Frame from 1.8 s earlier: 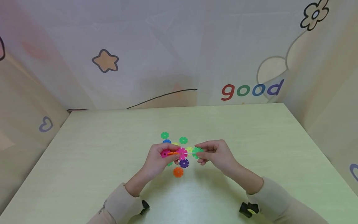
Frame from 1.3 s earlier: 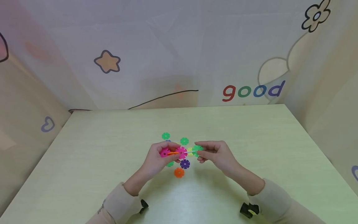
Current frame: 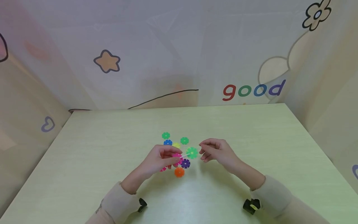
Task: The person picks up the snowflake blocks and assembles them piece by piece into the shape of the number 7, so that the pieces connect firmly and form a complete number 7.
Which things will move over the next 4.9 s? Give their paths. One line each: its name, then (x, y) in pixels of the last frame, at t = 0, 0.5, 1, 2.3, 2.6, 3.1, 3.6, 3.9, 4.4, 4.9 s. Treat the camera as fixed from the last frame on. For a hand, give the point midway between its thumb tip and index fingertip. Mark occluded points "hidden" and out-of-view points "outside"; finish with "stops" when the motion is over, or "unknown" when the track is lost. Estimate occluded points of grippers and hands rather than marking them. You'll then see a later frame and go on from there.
pink, orange and white snowflake block assembly: (176, 160) (169, 160) (167, 159) (168, 161) stops
light green snowflake block: (192, 153) (184, 153) (182, 152) (183, 154) (185, 154) stops
left hand: (183, 153) (176, 153) (174, 152) (175, 153) (177, 153) (178, 154) (179, 155) (179, 154) (178, 155) (179, 157)
right hand: (200, 144) (195, 145) (192, 147) (197, 150) (198, 150) (197, 150) (197, 152) stops

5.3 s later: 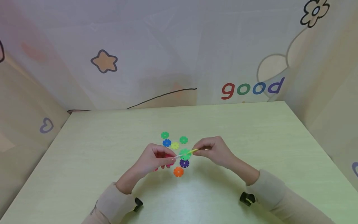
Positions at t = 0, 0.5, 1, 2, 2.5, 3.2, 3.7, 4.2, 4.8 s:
light green snowflake block: (185, 154) (186, 153) (184, 151) (169, 151) (166, 148) (165, 147) (166, 148) (167, 147) (170, 147)
yellow snowflake block: (192, 151) (193, 148) (188, 145) (170, 144) (166, 140) (166, 140) (166, 140) (167, 141) (171, 141)
green snowflake block: (183, 140) (183, 140) (183, 140) (183, 140) (183, 140) (183, 141) (187, 140) (191, 142) (191, 144)
left hand: (178, 154) (180, 150) (181, 151) (172, 147) (169, 144) (169, 143) (169, 143) (170, 143) (172, 142)
right hand: (194, 150) (193, 145) (192, 140) (188, 136) (185, 137) (186, 139) (189, 139) (192, 141) (191, 144)

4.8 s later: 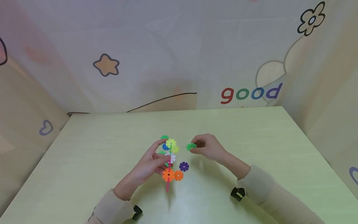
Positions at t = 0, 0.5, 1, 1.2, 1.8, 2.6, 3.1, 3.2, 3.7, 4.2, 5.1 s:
pink, orange and white snowflake block assembly: (169, 167) (171, 169) (173, 172) (174, 174) (174, 176) (173, 175) (169, 174) (169, 174) (171, 176) (175, 177) (163, 177)
light green snowflake block: (171, 151) (170, 152) (173, 154) (174, 155) (175, 157) (175, 157) (173, 157) (173, 157) (173, 157) (175, 158) (164, 157)
yellow snowflake block: (171, 144) (170, 145) (173, 147) (175, 148) (176, 150) (176, 149) (176, 150) (176, 150) (176, 150) (176, 151) (163, 150)
green snowflake block: (191, 147) (188, 148) (186, 147) (186, 147) (185, 148) (185, 149) (183, 150) (183, 150) (182, 150) (184, 150) (172, 149)
left hand: (172, 146) (174, 146) (177, 148) (178, 149) (179, 151) (176, 148) (177, 148) (177, 148) (177, 149) (181, 148) (171, 150)
right hand: (191, 147) (188, 149) (186, 148) (186, 147) (186, 149) (185, 149) (185, 151) (184, 151) (182, 150) (185, 150) (190, 153)

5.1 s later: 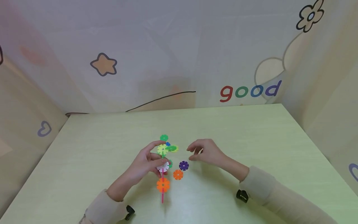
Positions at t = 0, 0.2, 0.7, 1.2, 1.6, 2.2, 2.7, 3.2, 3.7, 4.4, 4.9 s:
pink, orange and white snowflake block assembly: (163, 176) (161, 176) (161, 175) (162, 174) (162, 174) (164, 173) (165, 174) (167, 174) (170, 174) (172, 174) (173, 176)
light green snowflake block: (163, 156) (161, 156) (161, 155) (161, 154) (162, 154) (163, 153) (165, 154) (166, 154) (169, 155) (170, 156) (170, 159)
yellow snowflake block: (162, 150) (161, 150) (161, 148) (161, 147) (161, 147) (163, 146) (165, 147) (166, 147) (169, 148) (170, 147) (168, 150)
purple snowflake block: (183, 166) (183, 166) (183, 166) (183, 166) (186, 166) (188, 156) (189, 150) (187, 146) (185, 148) stops
left hand: (170, 149) (168, 149) (168, 148) (168, 147) (169, 147) (170, 146) (172, 147) (173, 147) (175, 147) (175, 144) (178, 150)
right hand: (190, 152) (188, 156) (186, 162) (185, 163) (187, 162) (188, 154) (189, 146) (187, 142) (186, 144) stops

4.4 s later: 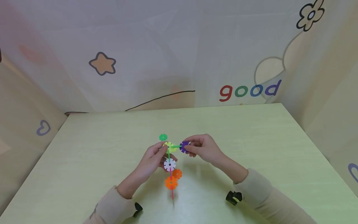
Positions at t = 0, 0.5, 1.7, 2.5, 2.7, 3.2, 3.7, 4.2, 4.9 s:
pink, orange and white snowflake block assembly: (171, 174) (171, 176) (170, 178) (164, 179) (159, 177) (152, 177) (152, 177) (152, 177) (155, 179)
light green snowflake block: (169, 156) (169, 159) (168, 160) (160, 161) (155, 160) (147, 160) (147, 159) (147, 160) (151, 161)
yellow snowflake block: (169, 147) (167, 150) (166, 151) (157, 152) (152, 151) (144, 151) (145, 151) (145, 151) (149, 153)
green snowflake block: (176, 147) (175, 149) (174, 150) (166, 149) (160, 149) (153, 148) (153, 148) (152, 149) (157, 151)
purple snowflake block: (185, 147) (184, 149) (182, 149) (174, 148) (168, 147) (160, 146) (160, 146) (160, 147) (165, 148)
orange snowflake block: (177, 174) (177, 174) (177, 174) (177, 174) (177, 174) (177, 174) (177, 174) (179, 174) (182, 163)
left hand: (174, 144) (176, 150) (177, 151) (169, 150) (163, 150) (156, 149) (157, 149) (157, 150) (161, 151)
right hand: (185, 144) (184, 145) (188, 143) (188, 146) (187, 150) (181, 165) (179, 169) (181, 170) (184, 160)

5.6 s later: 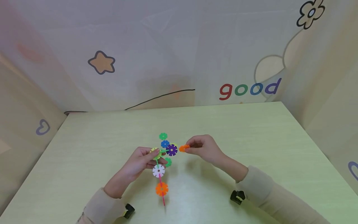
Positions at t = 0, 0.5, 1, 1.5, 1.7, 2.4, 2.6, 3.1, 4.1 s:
pink, orange and white snowflake block assembly: (161, 180) (164, 181) (168, 182) (166, 182) (166, 183) (166, 185) (166, 185) (164, 184) (168, 191)
light green snowflake block: (157, 162) (160, 162) (163, 165) (163, 168) (163, 170) (163, 171) (163, 171) (160, 171) (159, 176)
yellow snowflake block: (156, 153) (159, 154) (161, 154) (160, 157) (161, 158) (163, 159) (163, 158) (159, 158) (155, 164)
green snowflake block: (164, 151) (167, 152) (168, 153) (168, 154) (168, 156) (169, 157) (169, 157) (166, 156) (161, 161)
purple snowflake block: (172, 150) (175, 151) (176, 151) (175, 152) (176, 154) (177, 155) (176, 155) (173, 153) (168, 159)
orange snowflake block: (184, 148) (184, 148) (186, 148) (185, 151) (185, 152) (186, 153) (185, 153) (182, 151) (176, 156)
left hand: (167, 152) (170, 151) (175, 146) (178, 150) (179, 151) (180, 153) (180, 152) (177, 151) (174, 155)

